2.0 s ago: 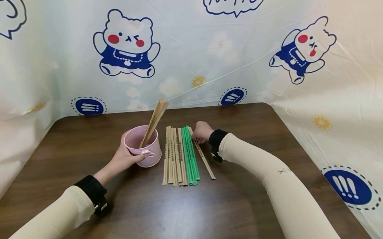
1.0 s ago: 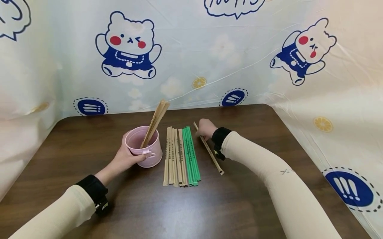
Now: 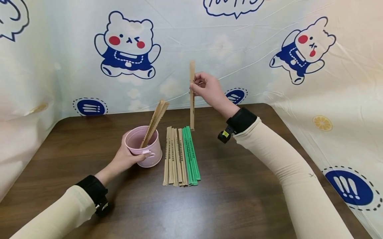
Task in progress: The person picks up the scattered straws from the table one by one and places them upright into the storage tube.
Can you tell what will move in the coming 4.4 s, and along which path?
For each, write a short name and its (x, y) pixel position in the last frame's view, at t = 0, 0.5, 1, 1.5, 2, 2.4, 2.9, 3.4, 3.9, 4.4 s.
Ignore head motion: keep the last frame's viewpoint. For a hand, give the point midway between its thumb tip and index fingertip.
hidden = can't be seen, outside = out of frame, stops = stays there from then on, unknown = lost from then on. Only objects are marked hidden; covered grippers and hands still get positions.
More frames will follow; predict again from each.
brown paper-wrapped straw: (192, 96) (183, 83) (160, 104) (155, 115) (154, 126) (155, 127) (156, 128) (159, 128) stops
right hand: (185, 84) (176, 69) (156, 89) (150, 107) (148, 121) (149, 125) (150, 128) (160, 129) (182, 131) (187, 140)

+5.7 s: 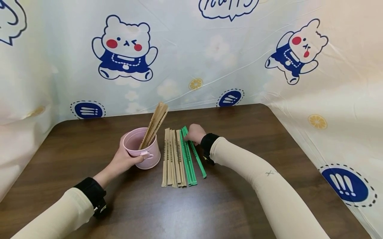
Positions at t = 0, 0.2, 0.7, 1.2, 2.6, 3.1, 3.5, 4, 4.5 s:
green paper-wrapped straw: (195, 153) (196, 152) (197, 140) (198, 124) (160, 96) (153, 120) (154, 128) (159, 127) (159, 127)
right hand: (182, 138) (183, 138) (188, 124) (190, 110) (155, 84) (146, 119) (148, 130) (154, 132) (174, 127)

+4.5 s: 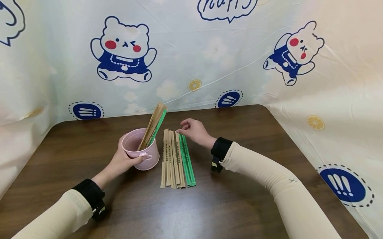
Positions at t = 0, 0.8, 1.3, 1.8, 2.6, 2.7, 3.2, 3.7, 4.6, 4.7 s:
green paper-wrapped straw: (188, 158) (188, 157) (192, 156) (194, 149) (189, 104) (189, 98) (178, 84) (154, 112) (153, 127) (154, 127)
right hand: (173, 128) (180, 141) (181, 141) (183, 135) (182, 93) (182, 86) (173, 73) (147, 105) (147, 133) (148, 133)

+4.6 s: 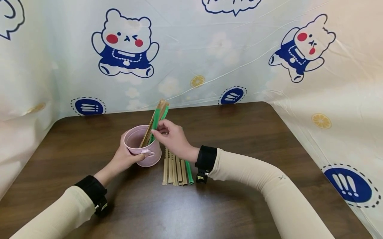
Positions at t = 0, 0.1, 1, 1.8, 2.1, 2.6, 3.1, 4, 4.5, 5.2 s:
green paper-wrapped straw: (188, 165) (188, 165) (188, 165) (188, 165) (189, 156) (189, 154) (193, 149) (189, 99) (175, 85) (153, 120)
right hand: (148, 131) (149, 132) (172, 130) (181, 141) (180, 141) (180, 140) (182, 134) (184, 84) (170, 75) (146, 116)

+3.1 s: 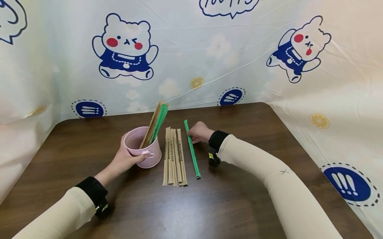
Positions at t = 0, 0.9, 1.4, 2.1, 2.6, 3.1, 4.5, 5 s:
green paper-wrapped straw: (192, 149) (187, 99) (173, 86) (152, 121) (154, 125) (157, 126) stops
right hand: (182, 135) (183, 86) (169, 77) (145, 117) (148, 128) (151, 130) (168, 121) (173, 119)

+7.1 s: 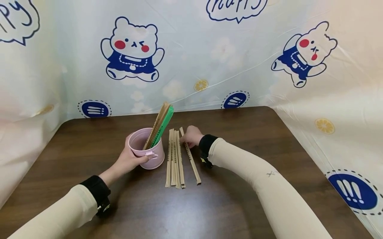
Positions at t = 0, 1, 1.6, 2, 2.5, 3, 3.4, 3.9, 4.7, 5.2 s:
brown paper-wrapped straw: (190, 155) (198, 114) (194, 83) (182, 63) (152, 89) (146, 117) (149, 126) (157, 128) (162, 125) (162, 125)
right hand: (178, 140) (191, 100) (187, 72) (175, 53) (143, 77) (137, 111) (142, 124) (151, 130) (166, 127) (177, 139)

